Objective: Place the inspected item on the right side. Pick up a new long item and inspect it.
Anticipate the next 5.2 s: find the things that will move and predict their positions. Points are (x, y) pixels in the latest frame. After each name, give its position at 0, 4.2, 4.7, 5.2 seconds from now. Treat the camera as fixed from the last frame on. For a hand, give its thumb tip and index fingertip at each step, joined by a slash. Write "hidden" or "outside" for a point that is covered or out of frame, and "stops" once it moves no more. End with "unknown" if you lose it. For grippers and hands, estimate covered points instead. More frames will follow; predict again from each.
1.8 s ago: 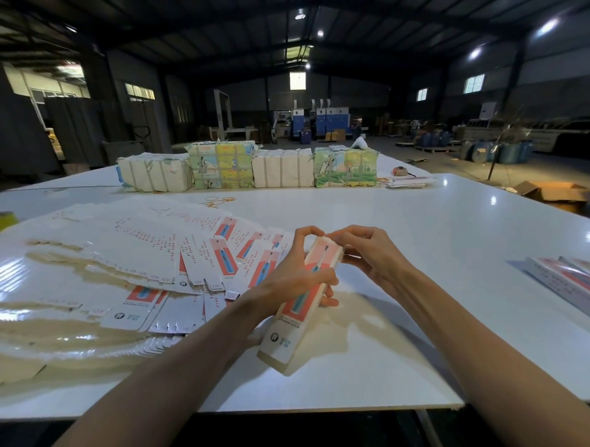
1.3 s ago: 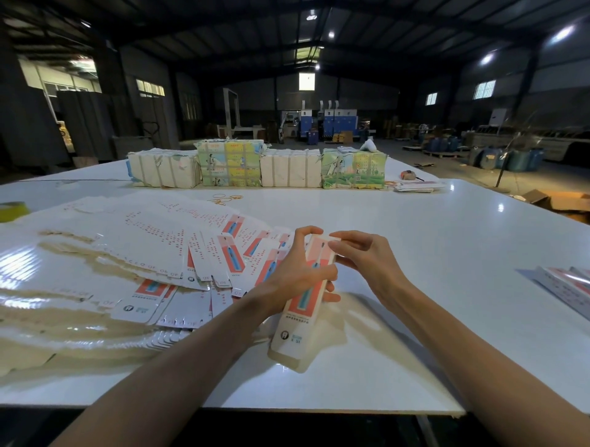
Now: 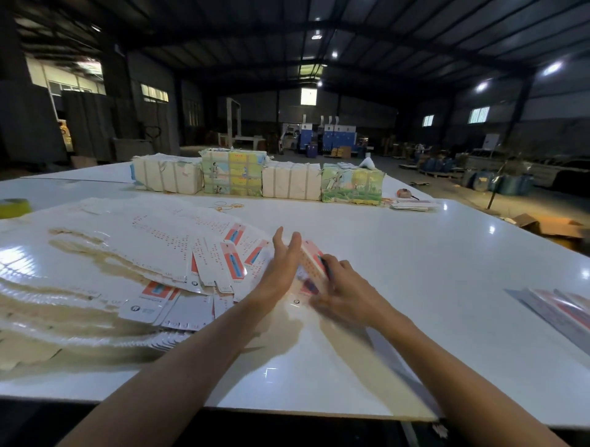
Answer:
long white and pink carton: (316, 265) (543, 307) stops
long white and pink carton: hidden (304, 289) (305, 304) (301, 301)
right hand: (311, 295)/(319, 259) (317, 250)/(322, 238) (337, 249)/(329, 249) (338, 244)/(325, 244)

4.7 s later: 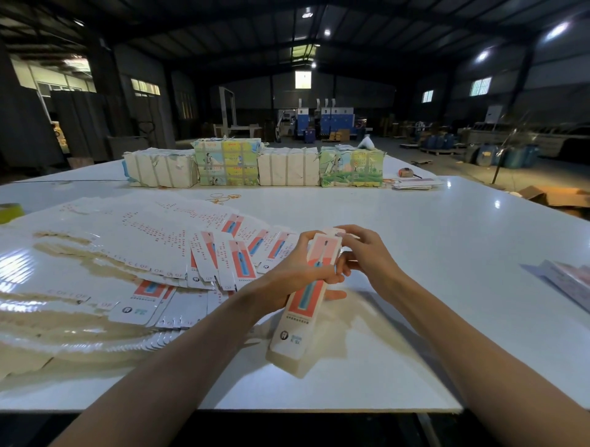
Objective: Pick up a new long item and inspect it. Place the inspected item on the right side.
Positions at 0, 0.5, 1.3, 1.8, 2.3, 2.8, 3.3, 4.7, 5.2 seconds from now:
long white and pink carton: (307, 294) (301, 289) (298, 297) (289, 291) (298, 279) (314, 248) (459, 273) outside outside
left hand: (342, 276)/(326, 234) (332, 279)/(314, 231) (335, 283)/(318, 227) (329, 270)/(309, 225) (319, 253)/(286, 227) (312, 228)/(311, 222) (325, 275)/(308, 248) (320, 258)/(307, 244) unknown
right hand: (338, 234)/(329, 235) (338, 229)/(324, 230) (337, 235)/(326, 236) (324, 239)/(321, 232) (322, 235)/(324, 228) (328, 262)/(338, 249) (443, 273)/(453, 256) (318, 239)/(328, 211) (321, 237)/(318, 228)

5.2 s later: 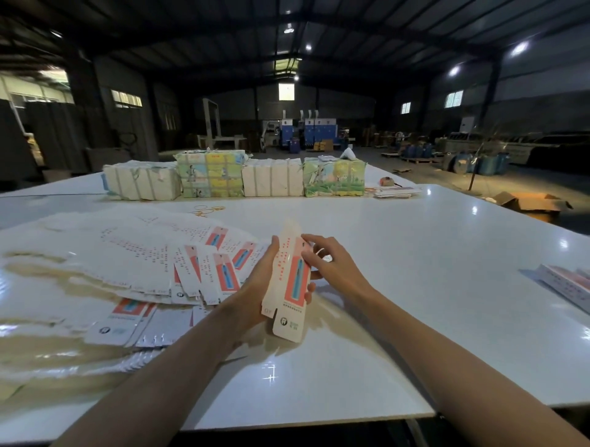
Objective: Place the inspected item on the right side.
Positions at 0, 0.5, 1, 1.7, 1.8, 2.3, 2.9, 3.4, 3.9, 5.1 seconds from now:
long white and pink carton: (289, 281) (295, 292) (294, 293) (295, 272) (306, 272) (296, 287) (291, 290) stops
right hand: (303, 248)/(301, 238) (313, 239)/(310, 257) (311, 236)/(308, 257) (307, 238)/(316, 223) (311, 233)/(319, 221) (298, 243)/(310, 223) (313, 229)/(311, 233) (324, 233)/(321, 225) (319, 227)/(309, 234) (311, 238)/(307, 242)

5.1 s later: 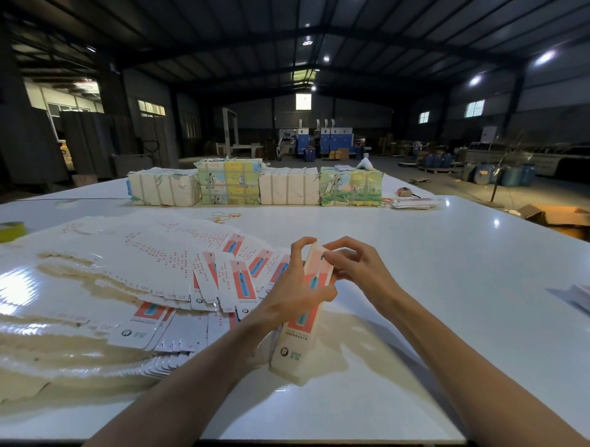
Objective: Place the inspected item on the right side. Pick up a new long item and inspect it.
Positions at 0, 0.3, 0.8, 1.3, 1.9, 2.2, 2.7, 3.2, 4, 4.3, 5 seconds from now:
long white and pink carton: (306, 304) (308, 306) (299, 283) (420, 280) outside (585, 308) stops
long white and pink carton: hidden hidden hidden (301, 287) (307, 285) (306, 284) (311, 293) (318, 299) (314, 301) (317, 290) (319, 283)
left hand: (333, 288)/(314, 238) (334, 288)/(312, 245) (304, 253)/(268, 244) (311, 295)/(302, 282) (319, 294)/(289, 256) (319, 277)/(305, 263) (321, 281)/(314, 277) (318, 261)/(330, 281) (325, 264)/(343, 286) (326, 259)/(343, 282) (307, 249)/(318, 259)
right hand: (329, 249)/(324, 253) (329, 249)/(322, 253) (288, 294)/(306, 261) (398, 285)/(419, 264) outside (461, 275)/(470, 260) (325, 256)/(323, 249) (337, 245)/(340, 265) (338, 244)/(333, 268) (343, 238)/(338, 261) (326, 252)/(343, 229)

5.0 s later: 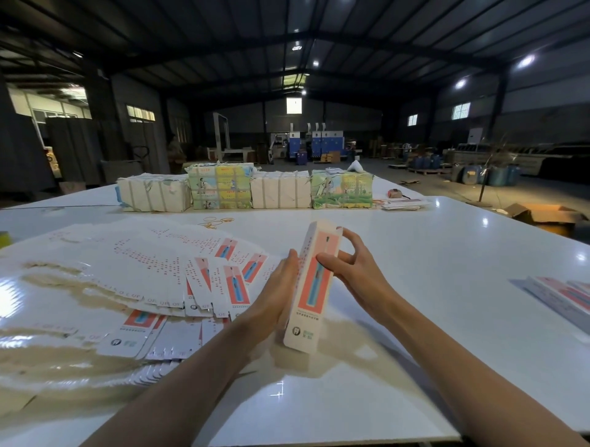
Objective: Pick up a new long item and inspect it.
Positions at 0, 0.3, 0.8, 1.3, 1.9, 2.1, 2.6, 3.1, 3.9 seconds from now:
long white and pink carton: (312, 286) (315, 291) (308, 288) (309, 307) (305, 316) (302, 318) (297, 318) (302, 319) (297, 314)
left hand: (298, 252)/(309, 261) (345, 295)/(308, 233) unknown
right hand: (317, 254)/(334, 231) (316, 262)/(335, 232) (314, 253)/(326, 225) (311, 266)/(313, 244) (330, 243)/(325, 256) (334, 248)/(329, 249) (332, 245)/(320, 252) (331, 249)/(324, 254) (325, 255)/(316, 255)

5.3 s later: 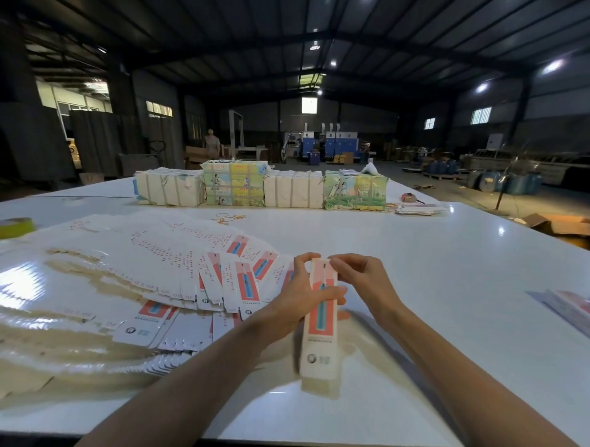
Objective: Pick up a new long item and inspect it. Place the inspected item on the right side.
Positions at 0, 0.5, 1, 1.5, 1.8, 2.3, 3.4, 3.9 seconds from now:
long white and pink carton: (321, 316) (309, 276) (496, 318) outside outside stops
long white and pink carton: hidden hidden (289, 283) (292, 284) (321, 279) (321, 288) (325, 312) (326, 303)
left hand: (343, 288)/(318, 256) (302, 247)/(296, 242) (259, 281)/(244, 280) (295, 273)/(286, 263) (327, 266)/(326, 254) (312, 263)/(319, 276) (332, 263)/(347, 289) (335, 262)/(351, 289)
right hand: (334, 260)/(328, 260) (314, 294)/(319, 268) (487, 300)/(493, 289) outside (482, 276)/(491, 274) (324, 260)/(327, 243) (338, 254)/(349, 272) (345, 245)/(343, 269)

